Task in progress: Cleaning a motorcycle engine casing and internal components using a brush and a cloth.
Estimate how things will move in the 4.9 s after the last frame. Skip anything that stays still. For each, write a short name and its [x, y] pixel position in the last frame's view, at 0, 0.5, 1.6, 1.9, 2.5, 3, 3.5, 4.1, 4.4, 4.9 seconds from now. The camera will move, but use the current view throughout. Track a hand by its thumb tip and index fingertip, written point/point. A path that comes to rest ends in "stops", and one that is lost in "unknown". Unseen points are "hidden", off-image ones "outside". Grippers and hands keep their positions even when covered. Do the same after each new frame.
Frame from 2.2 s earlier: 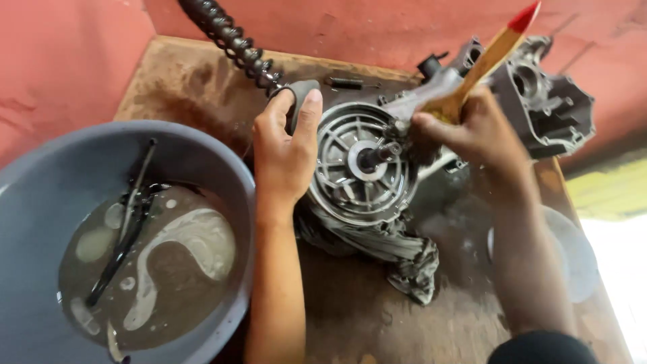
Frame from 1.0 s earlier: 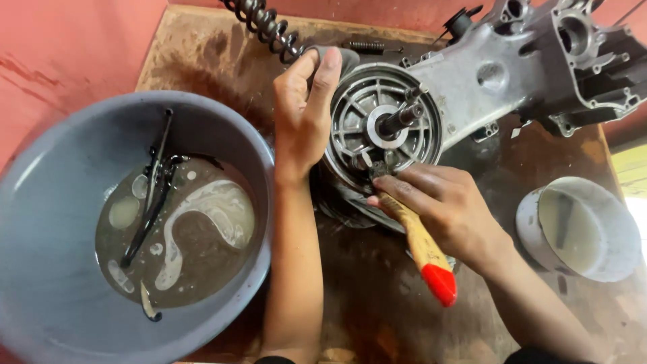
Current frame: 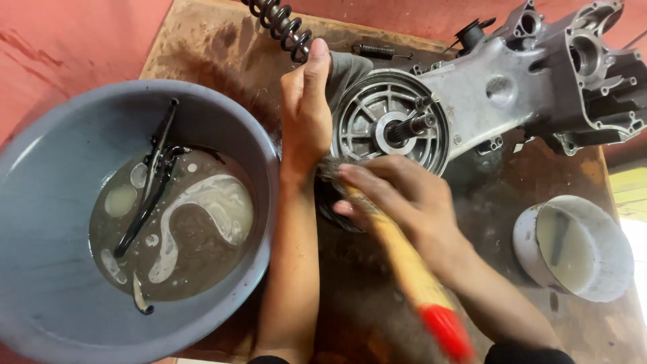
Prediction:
wooden paintbrush with red tip: [394, 248] [444, 201] [416, 181] [541, 120] [549, 225] [493, 216] [507, 218] [505, 225] [526, 240] [517, 208]
grey cloth rag: [336, 210] [372, 216] [382, 228] [384, 235] [405, 233] [418, 228] [414, 228] [447, 226] [431, 233] [421, 230]
left hand: [314, 46]/[363, 68] [324, 45]/[366, 63] [349, 48]/[350, 81] [287, 143]/[295, 114] [368, 227]/[379, 197] [380, 196]/[382, 189] [336, 234]/[355, 220] [461, 237]/[430, 191] [424, 257]/[409, 222] [392, 254]/[384, 216]
right hand: [343, 204]/[347, 167] [400, 202]/[411, 189] [386, 176]/[395, 176] [467, 121]/[479, 134] [494, 226]/[497, 218] [474, 231]/[498, 229] [489, 220]/[507, 221] [480, 231]/[499, 230] [493, 225]/[506, 210] [470, 182]/[483, 171]

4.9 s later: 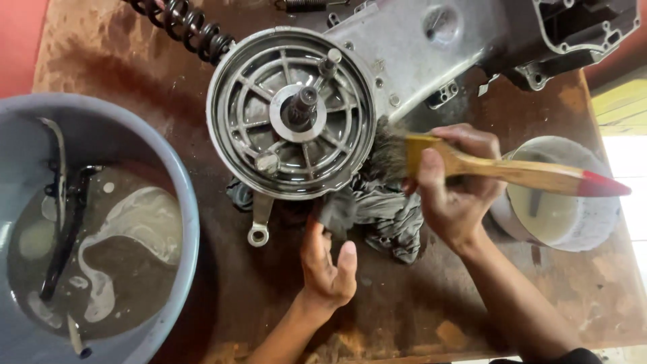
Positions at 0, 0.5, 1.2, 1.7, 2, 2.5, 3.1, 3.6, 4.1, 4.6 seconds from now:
wooden paintbrush with red tip: [485, 168] [479, 148] [482, 122] stops
dark folded piece of sandpaper: [536, 200] hidden hidden [557, 158] [558, 154] [375, 158] hidden hidden [363, 169] [364, 163]
left hand: [350, 243]/[336, 201] [356, 187]/[364, 170] [347, 205]/[334, 205] [344, 166]/[347, 152] [344, 178]/[364, 158] [351, 181]/[355, 162] [349, 185]/[356, 164] [352, 187]/[357, 167] [349, 192]/[350, 169] [355, 194]/[362, 178]
right hand: [422, 148]/[438, 130] [455, 153]/[468, 143] [520, 185]/[540, 181] [560, 172]/[562, 170] [560, 162]/[559, 167] [384, 162]/[391, 149] [363, 156]/[371, 153] [364, 154]/[374, 156] [372, 187]/[386, 182] [360, 180]/[378, 175]

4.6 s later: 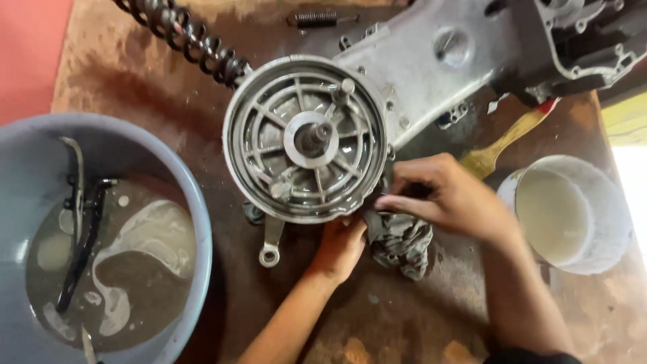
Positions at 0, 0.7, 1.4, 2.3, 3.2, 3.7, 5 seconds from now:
grey cloth rag: [398, 239] [411, 241] [408, 231] [400, 244] [391, 253] [389, 255] [376, 257]
dark folded piece of sandpaper: [383, 189] [401, 176] [412, 172] [398, 165] [396, 187] [398, 195] [398, 195]
left hand: [370, 215]/[376, 197] [373, 213]/[377, 187] [371, 215]/[375, 185] [365, 211]/[371, 184] [368, 216]/[377, 196] [362, 209]/[372, 191] [357, 217]/[368, 196]
right hand: [380, 207]/[397, 202] [389, 185]/[402, 183] [421, 181]/[428, 156] [399, 189]/[395, 168] [390, 197]/[394, 202] stops

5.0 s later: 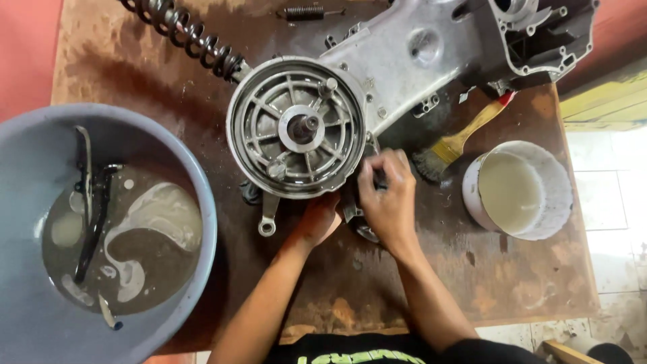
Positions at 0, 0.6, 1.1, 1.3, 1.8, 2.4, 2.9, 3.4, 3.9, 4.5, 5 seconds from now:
grey cloth rag: [359, 220] [372, 216] [373, 216] [372, 217] [378, 221] [373, 217] [375, 221] [373, 224] [367, 220] [369, 218] [373, 213]
dark folded piece of sandpaper: [376, 162] [383, 137] [386, 138] [391, 140] [388, 138] [389, 137] [386, 144] [389, 144] [387, 150] [392, 154] [394, 153]
left hand: [342, 185]/[352, 166] [346, 184]/[350, 163] [346, 184]/[353, 166] [351, 197]/[353, 172] [351, 193]/[343, 170] [350, 191]/[347, 172] [349, 192]/[349, 176] [346, 198]/[353, 180] [351, 194]/[352, 174] [348, 194]/[346, 173] [359, 191]/[356, 174]
right hand: [366, 166]/[371, 170] [367, 157]/[371, 139] [373, 162]/[371, 141] [380, 159]/[380, 144] [375, 158]/[374, 141] [373, 155]/[377, 137] [370, 161]/[375, 148] [371, 163]/[375, 145] [371, 169]/[371, 154] [374, 162]/[380, 147] [387, 163]/[387, 157]

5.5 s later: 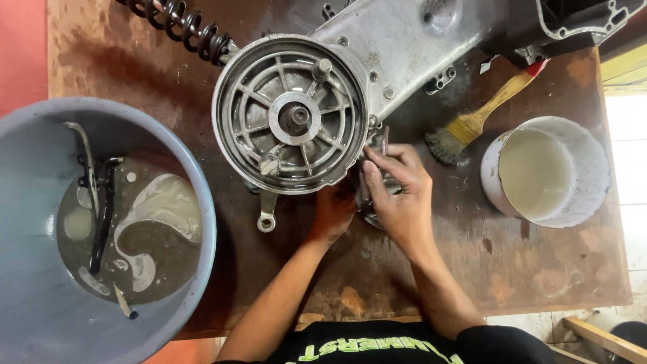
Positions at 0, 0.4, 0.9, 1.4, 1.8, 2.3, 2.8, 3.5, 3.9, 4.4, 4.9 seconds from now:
grey cloth rag: [368, 209] [363, 210] [356, 210] [385, 212] hidden hidden hidden [393, 218] [392, 220] [382, 221] [385, 219]
dark folded piece of sandpaper: [379, 147] [371, 172] [366, 170] [369, 177] [367, 168] [369, 167] [375, 174] [386, 175] [385, 172] [385, 182] [371, 179]
left hand: [365, 186]/[362, 169] [382, 200]/[359, 159] [381, 201]/[374, 168] [384, 205]/[381, 176] [379, 207]/[379, 165] [379, 192]/[375, 163] [380, 204]/[372, 165] [390, 198]/[383, 171] [390, 197]/[384, 173] [390, 200]/[382, 164] [386, 197]/[380, 162]
right hand: [365, 168]/[367, 148] [363, 169]/[371, 154] [357, 169]/[365, 155] [349, 215]/[368, 159] [375, 174]/[367, 157] [364, 176]/[372, 158] [363, 158]/[367, 136] [375, 165]/[373, 156] [371, 160]/[369, 153] [371, 168]/[370, 158] [386, 183]/[372, 159]

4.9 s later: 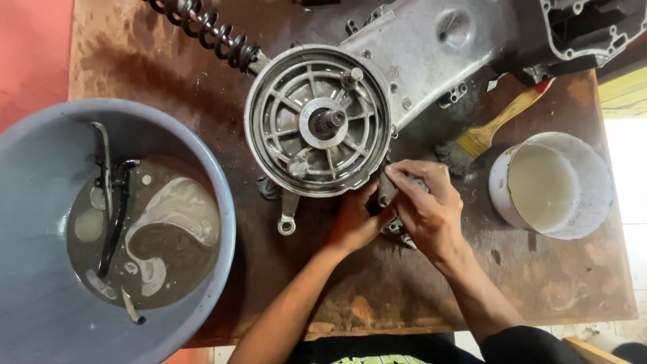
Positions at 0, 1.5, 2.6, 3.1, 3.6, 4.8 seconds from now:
grey cloth rag: [396, 229] [407, 217] [403, 227] [399, 213] [393, 214] [388, 214]
dark folded piece of sandpaper: [388, 188] [403, 175] [402, 168] [413, 155] [401, 150] [402, 161]
left hand: [397, 208]/[393, 174] [395, 211]/[392, 189] [392, 213]/[391, 188] [381, 195]/[378, 176] [372, 192]/[356, 167] [347, 181]/[350, 172]
right hand: [402, 193]/[391, 168] [414, 159]/[407, 170] [384, 154]/[385, 167] [412, 143]/[415, 151] [391, 156]/[397, 154] [387, 147]/[388, 167]

